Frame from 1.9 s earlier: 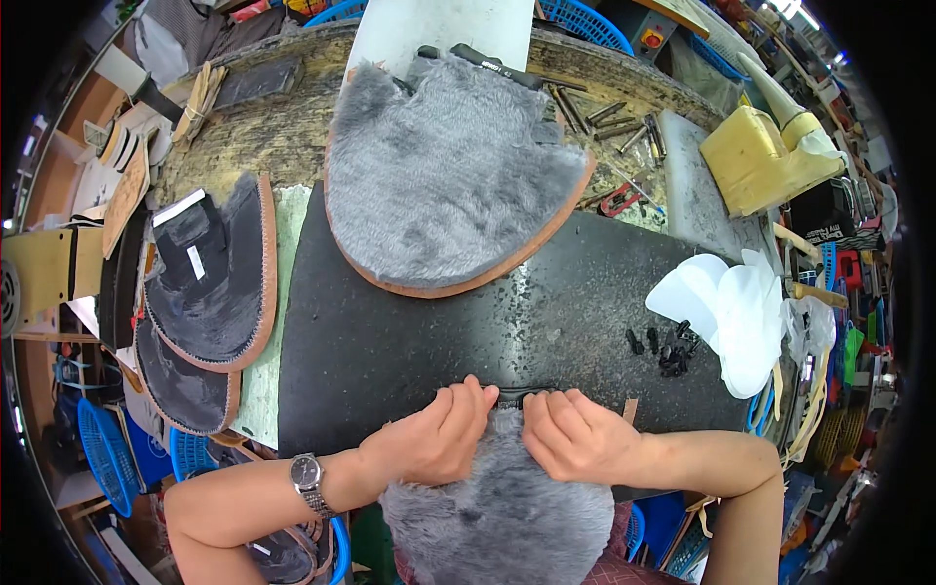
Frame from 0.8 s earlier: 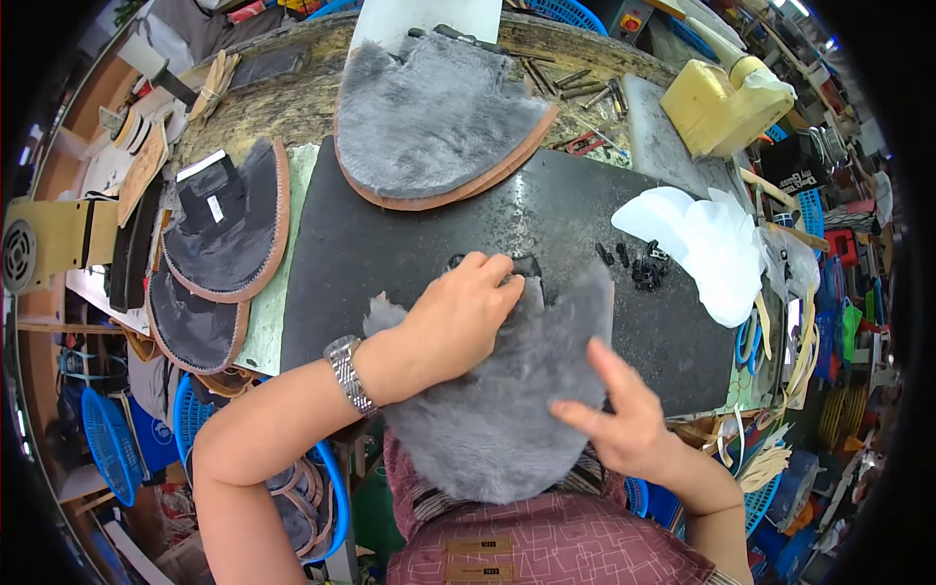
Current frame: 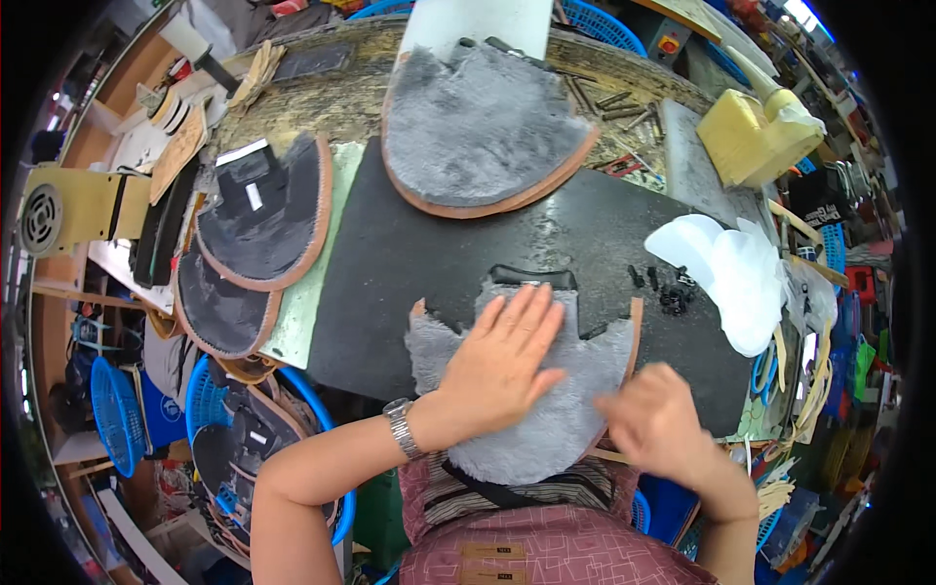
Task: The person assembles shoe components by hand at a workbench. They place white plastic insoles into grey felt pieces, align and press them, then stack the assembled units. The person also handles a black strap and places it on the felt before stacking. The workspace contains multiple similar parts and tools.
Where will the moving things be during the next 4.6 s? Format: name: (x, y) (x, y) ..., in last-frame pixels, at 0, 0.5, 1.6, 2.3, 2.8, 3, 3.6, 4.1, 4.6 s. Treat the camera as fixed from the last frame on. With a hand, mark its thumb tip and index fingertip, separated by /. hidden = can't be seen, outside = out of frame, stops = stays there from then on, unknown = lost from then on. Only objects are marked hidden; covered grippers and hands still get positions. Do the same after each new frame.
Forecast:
grey fur-lined shoe upper: (526, 383) (532, 383) (454, 124) (460, 138) stops
grey fur-lined shoe upper: (266, 215) (266, 215) (266, 212) (516, 330) (516, 330) (516, 330) (500, 333) (517, 351) (543, 359)
white crescent plastic insert: hidden hidden hidden (742, 310) (712, 381) (549, 405) (494, 409) (511, 431) (533, 451)
left hand: (555, 372)/(555, 303) (528, 348)/(533, 292) (220, 179)/(208, 171) (698, 326)/(741, 295) (728, 347)/(738, 294) (518, 371)/(530, 284) (436, 389)/(434, 329) (482, 295)/(480, 248) (497, 390)/(515, 354)
right hand: (622, 405)/(607, 385) (583, 326)/(560, 306) (559, 255)/(560, 205) (736, 319)/(743, 294) (720, 374)/(722, 361) (618, 397)/(608, 387) (565, 395)/(588, 384) (556, 290)/(561, 297) (587, 353)/(572, 325)

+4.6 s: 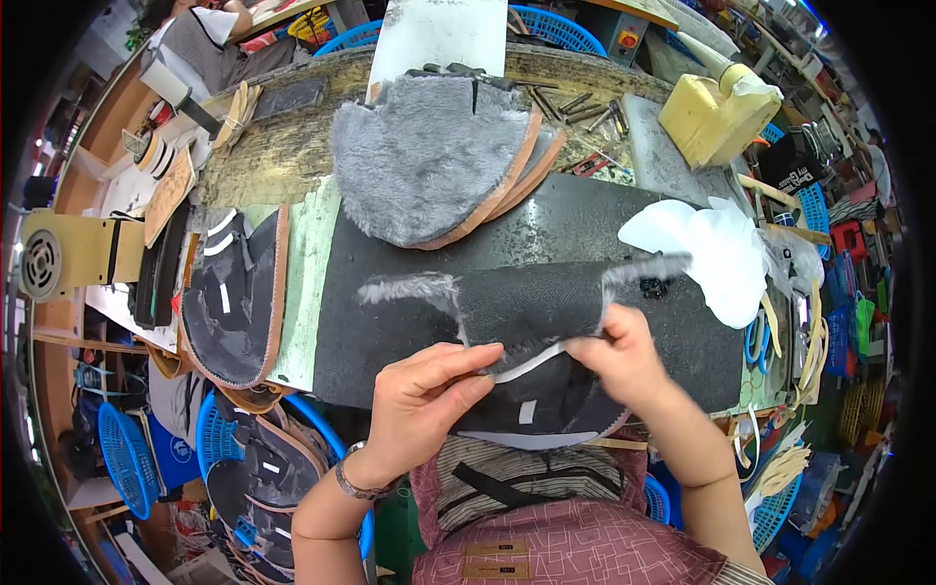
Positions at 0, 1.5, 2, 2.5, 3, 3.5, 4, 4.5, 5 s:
grey fur-lined shoe upper: (526, 351) (545, 382) (544, 408) (529, 409) (444, 141) (453, 149) stops
grey fur-lined shoe upper: (235, 301) (235, 301) (235, 301) (235, 301) (232, 309) (276, 382) (495, 336) (490, 337) (496, 332)
white crescent plastic insert: hidden hidden hidden hidden hidden (723, 278) (690, 340) (500, 404) (499, 402)
left hand: (488, 386)/(499, 349) (495, 363)/(518, 328) (535, 382)/(520, 342) (508, 381)/(507, 319) (218, 278)/(210, 246) (163, 357)/(154, 285) (519, 330)/(536, 327) (447, 395)/(440, 340) (459, 276)/(433, 229)
right hand: (569, 342)/(551, 318) (604, 370)/(560, 328) (617, 441)/(588, 428) (567, 472)/(548, 467) (509, 246)/(489, 204) (734, 278)/(746, 261) (748, 367)/(747, 345) (559, 417)/(543, 400) (537, 273)/(560, 268)

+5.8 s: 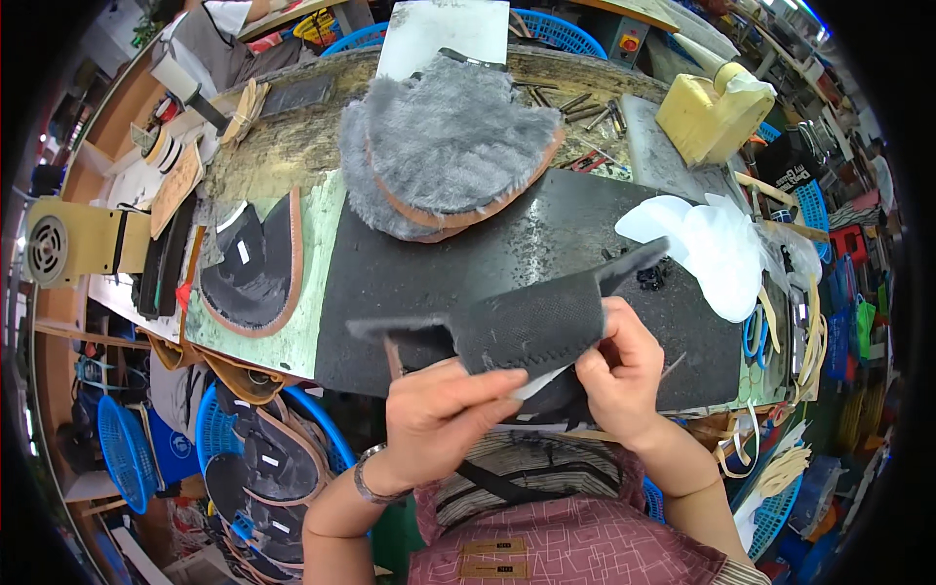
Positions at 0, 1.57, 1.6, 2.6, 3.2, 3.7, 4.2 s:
grey fur-lined shoe upper: (526, 344) (518, 378) (518, 381) (532, 397) (421, 145) (426, 157) (426, 157)
grey fur-lined shoe upper: (253, 268) (253, 268) (253, 268) (253, 268) (246, 276) (389, 331) (519, 311)
left hand: (508, 404)/(518, 370) (487, 340)/(510, 308) (486, 341)/(509, 310) (537, 405)/(550, 335) (228, 230)/(227, 234) (280, 238)/(279, 213) (467, 260)/(448, 220)
right hand: (580, 354)/(561, 320) (581, 345)/(548, 323) (586, 349)/(549, 324) (612, 423)/(594, 383) (482, 208)/(461, 157) (732, 306)/(731, 275) (750, 309)/(754, 308)

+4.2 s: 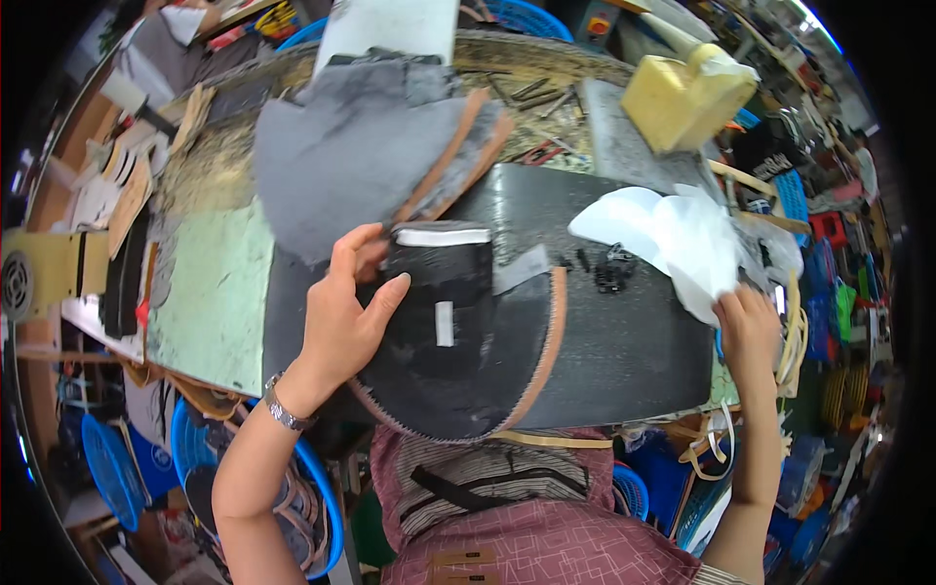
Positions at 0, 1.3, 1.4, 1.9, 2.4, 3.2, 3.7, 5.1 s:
grey fur-lined shoe upper: (453, 329) (452, 329) (446, 337) (449, 365) (476, 364) (507, 354) (463, 449) (488, 412)
white crescent plastic insert: (705, 275) (452, 403) (450, 412) hidden hidden hidden hidden hidden
left hand: (396, 276)/(373, 233) (397, 299)/(365, 239) (411, 280)/(382, 230) (453, 435)/(459, 397) (452, 327)/(470, 307) (478, 433)/(489, 406) (438, 362)/(439, 334) (433, 372)/(461, 346)
right hand: (722, 309)/(727, 308) (488, 298)/(520, 280) (481, 292)/(517, 289) (534, 407)/(515, 389) (520, 412)/(519, 409) (526, 394)/(519, 375) (509, 354)/(489, 333) (557, 394)/(517, 346)

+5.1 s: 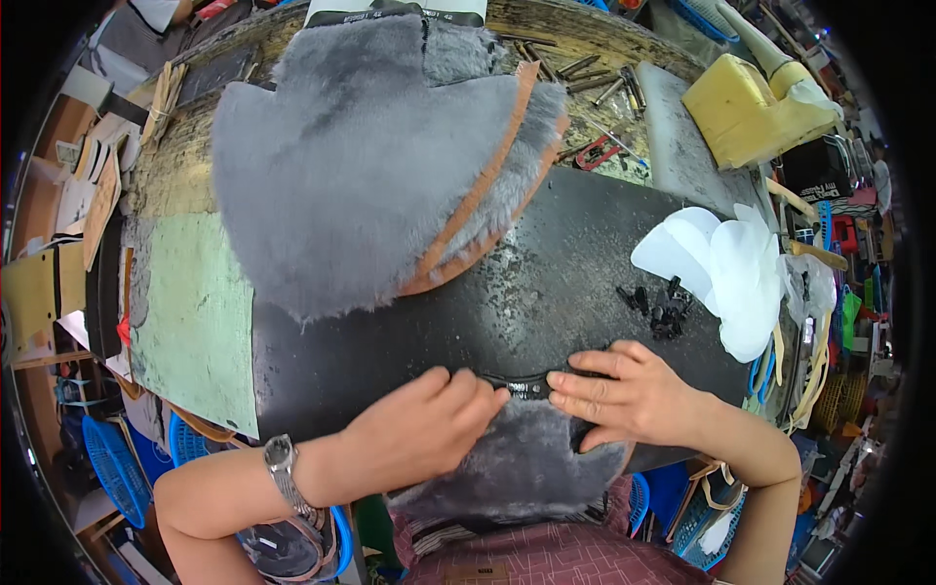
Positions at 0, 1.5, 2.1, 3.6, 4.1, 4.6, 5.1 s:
grey fur-lined shoe upper: (515, 453) (533, 422) (525, 416) hidden hidden hidden hidden
stack of fur-lined shoe uppers: hidden hidden hidden (409, 131) (426, 151) (167, 137) (168, 242)
white rectangular cutting board: outside outside outside outside outside outside (410, 22)
left hand: (460, 425)/(493, 394) (541, 338)/(565, 294) (566, 406)/(571, 336) (254, 137)/(368, 121) (373, 130)/(382, 126) (151, 166)/(136, 112) (209, 274)/(183, 240)
right hand: (592, 440)/(558, 395) (614, 471)/(579, 449) (575, 482)/(542, 458) (507, 177)/(487, 116) (547, 129)/(522, 107) (254, 143)/(257, 136) (457, 25)/(457, 33)

